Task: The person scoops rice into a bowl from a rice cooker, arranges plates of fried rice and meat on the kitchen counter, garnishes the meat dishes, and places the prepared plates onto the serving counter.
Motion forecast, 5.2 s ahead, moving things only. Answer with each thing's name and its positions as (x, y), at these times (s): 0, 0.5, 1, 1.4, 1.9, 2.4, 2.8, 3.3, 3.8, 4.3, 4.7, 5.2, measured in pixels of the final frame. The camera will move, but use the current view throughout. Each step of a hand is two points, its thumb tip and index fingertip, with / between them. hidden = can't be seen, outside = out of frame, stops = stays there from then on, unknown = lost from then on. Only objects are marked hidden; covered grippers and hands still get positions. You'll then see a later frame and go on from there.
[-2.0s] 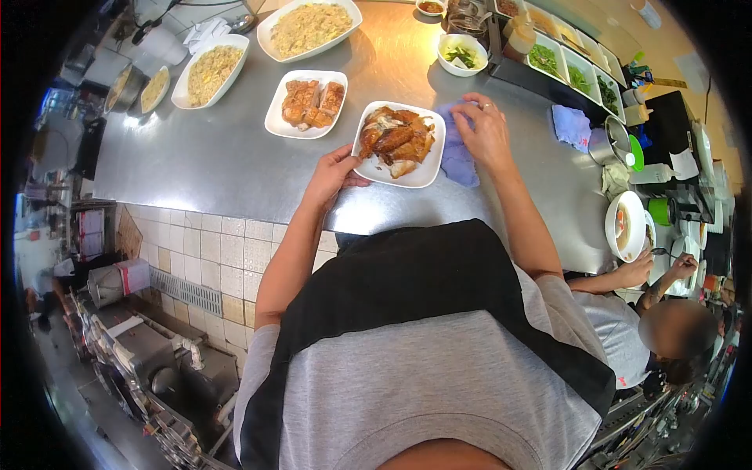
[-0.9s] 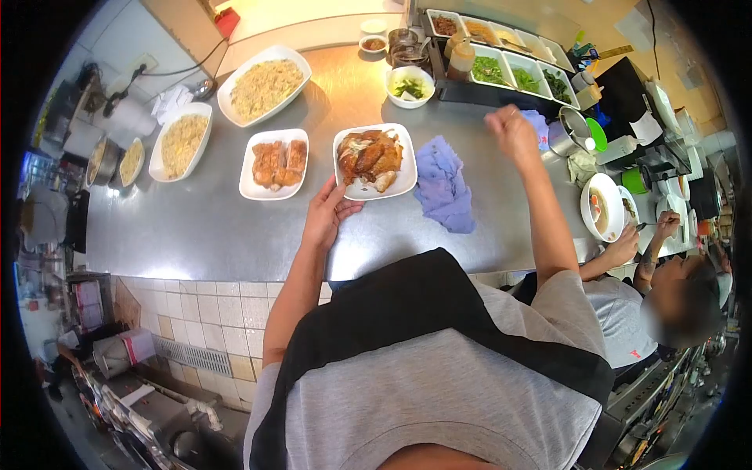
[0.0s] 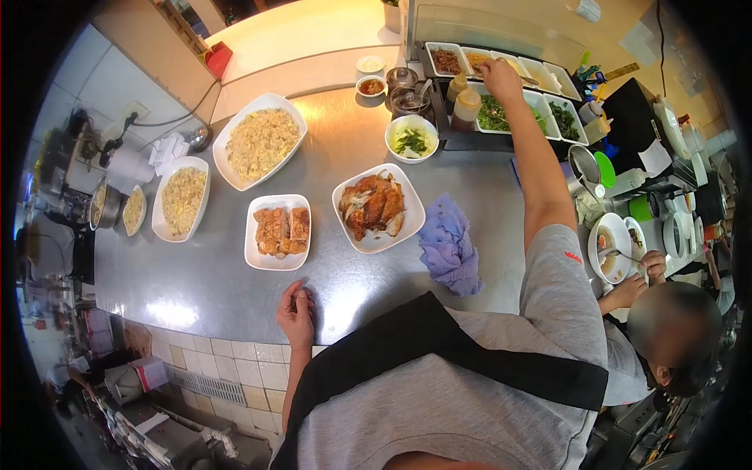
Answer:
wide squeeze bottle of brown sauce: (466, 108) (459, 106) (405, 157) (429, 166) (420, 186) (466, 99) (466, 108) stops
slim squeeze bottle of dark sauce: (456, 88) (456, 88) (456, 88) (456, 88) (456, 88) (456, 88) (456, 88) (462, 75) (436, 126) (409, 173) (427, 196) (422, 196)
right hand: (484, 67)/(484, 66) (453, 122)/(463, 100) (428, 164)/(410, 139) (424, 169)/(420, 163) (421, 199)/(414, 182) (453, 103)/(473, 80) (481, 85)/(471, 88) (457, 83)/(461, 72) (440, 151)/(438, 125) (419, 180)/(406, 164) (441, 191)/(430, 186) (435, 217)/(422, 189)

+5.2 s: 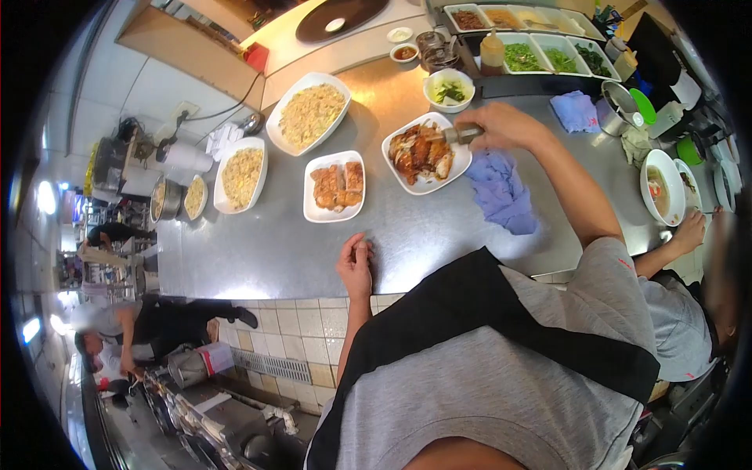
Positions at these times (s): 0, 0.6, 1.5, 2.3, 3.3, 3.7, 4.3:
slim squeeze bottle of dark sauce: (463, 134) (498, 12) (480, 40) stops
right hand: (477, 150)/(461, 126) (491, 12)/(498, 1) (559, 64)/(560, 61) (569, 53)/(568, 51) (561, 50)/(566, 52) (565, 40)/(567, 44) (572, 48)/(574, 45)

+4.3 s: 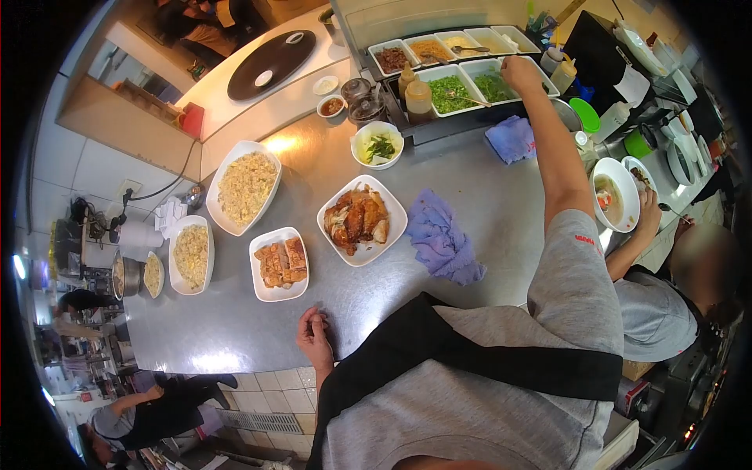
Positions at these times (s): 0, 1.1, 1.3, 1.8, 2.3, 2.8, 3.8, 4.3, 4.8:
white square plate of roast chicken: (362, 220) (362, 220) (362, 220) (362, 220) (361, 220) (360, 245) (359, 248) (358, 249) (365, 257)
sprig of cilantro: hidden (495, 48) (492, 64) (487, 73) (361, 180) (347, 247) (359, 236) (362, 228) (226, 304)
left hand: (317, 316)/(316, 309) (316, 316)/(316, 309) (317, 316)/(316, 309) (316, 312)/(314, 305) (355, 265)/(344, 251) (329, 283)/(320, 263) (328, 280)/(330, 254) (327, 280)/(314, 251) (330, 284)/(313, 256)
right hand: (505, 71)/(507, 67) (499, 58)/(501, 61) (503, 65)/(505, 64) (493, 74)/(498, 73) (364, 200)/(372, 193) (355, 209)/(352, 205) (342, 220)/(344, 227) (343, 216)/(340, 220) (434, 218)/(434, 211)

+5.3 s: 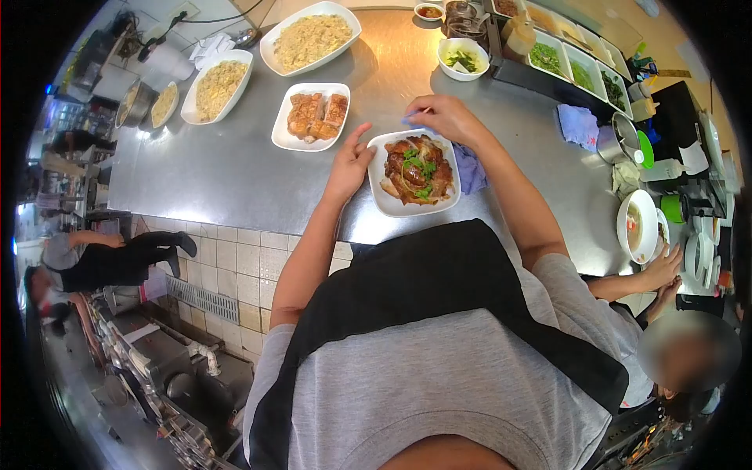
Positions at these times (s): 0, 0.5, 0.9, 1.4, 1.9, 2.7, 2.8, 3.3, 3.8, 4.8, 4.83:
white square plate of roast chicken: (414, 172) (411, 174) (357, 201) (253, 195) (234, 154) stops
crumpled purple cloth: (465, 162) (465, 150) (465, 146) (474, 157) (477, 152) (469, 126) (468, 126) (466, 126) (467, 126) (465, 137) (465, 137)
left hand: (374, 150)/(369, 127) (373, 151)/(372, 128) (315, 186)/(312, 161) (227, 218)/(214, 201) (229, 196)/(218, 195) (229, 187)/(217, 181) (229, 187)/(218, 181) (230, 186)/(219, 182) (229, 184)/(219, 182) (269, 188)/(268, 188) (269, 188)/(268, 188)
right hand: (412, 121)/(411, 119) (423, 129)/(418, 118) (451, 161)/(446, 143) (453, 156)/(459, 151) (456, 152)/(465, 149) (452, 120)/(456, 106) stops

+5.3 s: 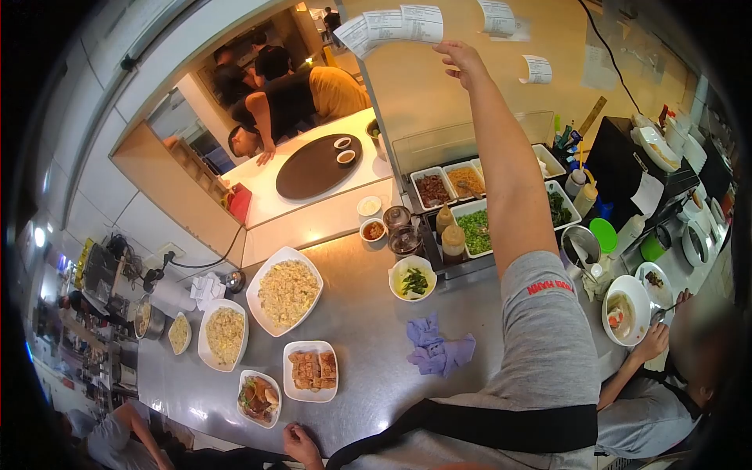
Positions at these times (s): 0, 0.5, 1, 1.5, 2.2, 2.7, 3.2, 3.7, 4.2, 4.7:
right hand: (432, 48)/(440, 45) (435, 40)/(434, 39) (440, 47)/(449, 44) (431, 48)/(440, 42) (428, 52)/(431, 54) (436, 59)/(448, 55) (429, 63)/(420, 49) (432, 67)/(413, 51) (408, 221)/(387, 207) (441, 388)/(438, 383)

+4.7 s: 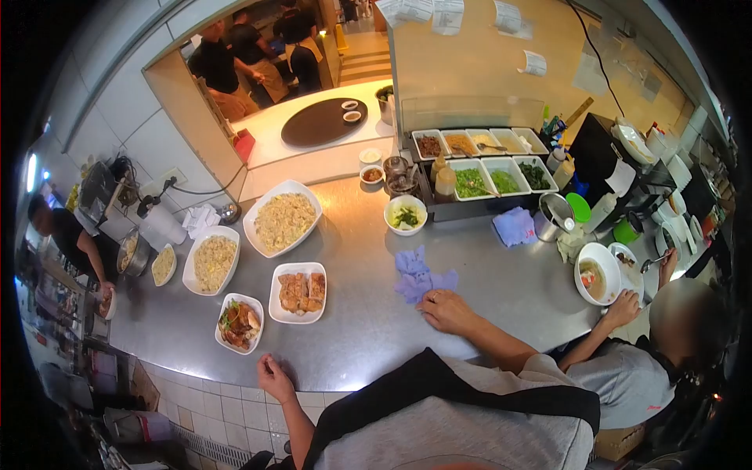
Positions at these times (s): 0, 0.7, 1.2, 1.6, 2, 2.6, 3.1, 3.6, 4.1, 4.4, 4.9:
white square plate of roast chicken: (240, 323) (240, 323) (240, 323) (240, 323) (240, 323) (240, 323) (240, 323) (240, 323) (240, 323) (239, 324) (215, 290)
wooden clothespin: hidden hidden hidden hidden (458, 385) (455, 386) (455, 396) (385, 367) (292, 314) (257, 299) (241, 260)
left hand: (269, 358)/(269, 356) (264, 390)/(248, 390) (333, 384)/(328, 380) (334, 403)/(331, 396) (333, 408)/(329, 399) (332, 407)/(328, 399) (332, 407)/(327, 399) (332, 397)/(325, 387) (224, 360)/(225, 355) (219, 334)/(223, 325) (194, 301)/(202, 290)
right hand: (426, 313)/(423, 308) (485, 286)/(484, 273) (452, 400)/(450, 406) (493, 375)/(481, 371) (479, 378)/(455, 371) (451, 395)/(453, 391) (456, 400)/(455, 402) (464, 404)/(463, 400) (294, 315)/(298, 309) (258, 294)/(258, 291) (341, 264)/(348, 255)

